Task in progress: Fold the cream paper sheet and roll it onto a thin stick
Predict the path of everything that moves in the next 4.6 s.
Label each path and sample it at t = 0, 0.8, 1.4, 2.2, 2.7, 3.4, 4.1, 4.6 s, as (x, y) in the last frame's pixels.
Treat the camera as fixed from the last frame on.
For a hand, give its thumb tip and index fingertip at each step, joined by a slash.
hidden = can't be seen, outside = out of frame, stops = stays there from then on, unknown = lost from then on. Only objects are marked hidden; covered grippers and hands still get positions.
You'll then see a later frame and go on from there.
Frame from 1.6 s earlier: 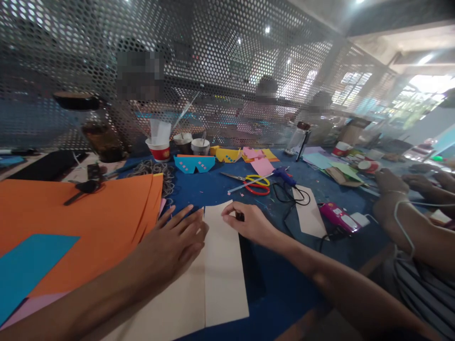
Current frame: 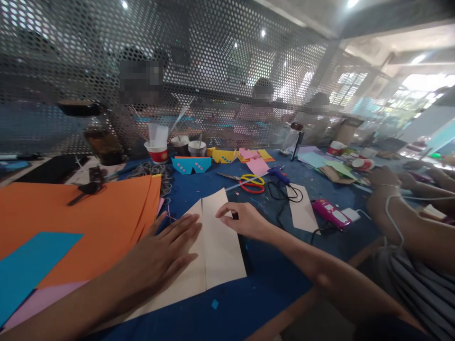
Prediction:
folded cream paper sheet: (181, 265) (181, 262) (180, 262) (179, 247) (180, 246) (182, 244) (183, 234) (183, 233)
cream paper strip: (221, 239) (221, 237) (222, 237) (222, 225) (223, 225) (223, 223) (221, 214) (221, 214)
left hand: (192, 255)/(205, 226) (191, 255)/(204, 237) (191, 253)/(205, 236) (196, 269)/(207, 237) (197, 270)/(209, 234) (196, 269)/(210, 246) (194, 264)/(208, 243) (195, 263)/(212, 245)
right hand: (223, 219)/(217, 219) (223, 229)/(216, 229) (224, 232)/(217, 232) (221, 222)/(216, 220) (227, 224)/(219, 228) (229, 233)/(218, 237) (226, 225)/(216, 226) (225, 228)/(218, 227)

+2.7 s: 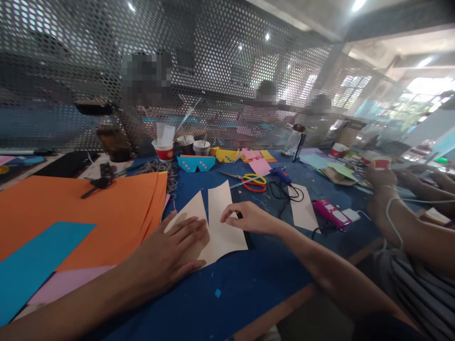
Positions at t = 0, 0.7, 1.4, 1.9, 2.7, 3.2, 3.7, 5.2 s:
folded cream paper sheet: (185, 239) (186, 237) (188, 228) (187, 227) (189, 225) (189, 226) (189, 227) (183, 227)
cream paper strip: (225, 221) (226, 219) (224, 210) (224, 211) (227, 211) (228, 212) (229, 211) (216, 224)
left hand: (200, 263)/(212, 229) (199, 262)/(213, 241) (198, 256)/(211, 238) (198, 256)/(214, 239) (197, 255)/(213, 242) (196, 255)/(214, 246) (195, 254)/(213, 246) (185, 235)/(203, 213)
right hand: (229, 220)/(221, 224) (231, 228)/(221, 232) (228, 221)/(219, 222) (227, 223)/(221, 223) (228, 232)/(221, 230) (229, 237)/(221, 232) (235, 236)/(224, 235) (221, 236)/(216, 240)

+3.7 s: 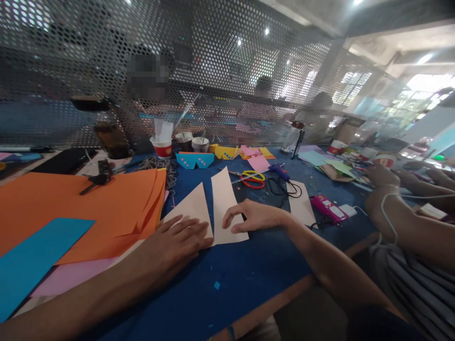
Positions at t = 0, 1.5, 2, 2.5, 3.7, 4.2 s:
folded cream paper sheet: (188, 223) (182, 222) (182, 222) (176, 238) (198, 234) (193, 231)
cream paper strip: (227, 207) (215, 220) hidden hidden (97, 184) (97, 184)
left hand: (194, 249)/(212, 241) (184, 230)/(201, 208) unknown
right hand: (234, 231)/(223, 231) (220, 231)/(214, 234) (219, 221)/(212, 223) (208, 241)/(199, 229) (226, 195)/(230, 173) (225, 195)/(222, 194)

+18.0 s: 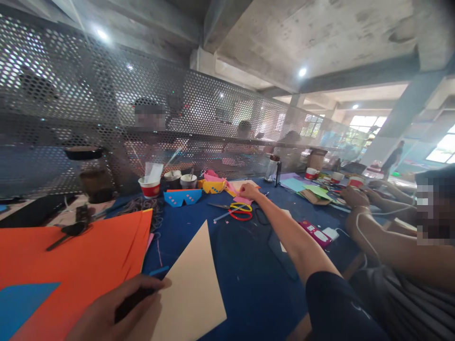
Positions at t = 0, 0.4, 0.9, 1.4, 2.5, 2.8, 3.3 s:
folded cream paper sheet: (188, 289) (183, 300) (185, 286) (175, 259) (143, 257) (169, 258) (170, 281)
thin stick: hidden (224, 182) (227, 196) (228, 195) (219, 225) (218, 227) hidden
left hand: (156, 298)/(162, 289) (158, 291)/(164, 284) (158, 286)/(160, 269) (152, 274)/(142, 269) (189, 258)/(183, 257) (162, 278)/(157, 279) (157, 318)/(165, 310)
right hand: (237, 194)/(238, 190) (228, 187)/(228, 185) (203, 227)/(207, 212) (214, 213)/(220, 203) (194, 266)/(192, 264) (210, 258)/(207, 263) (212, 278)/(211, 282)

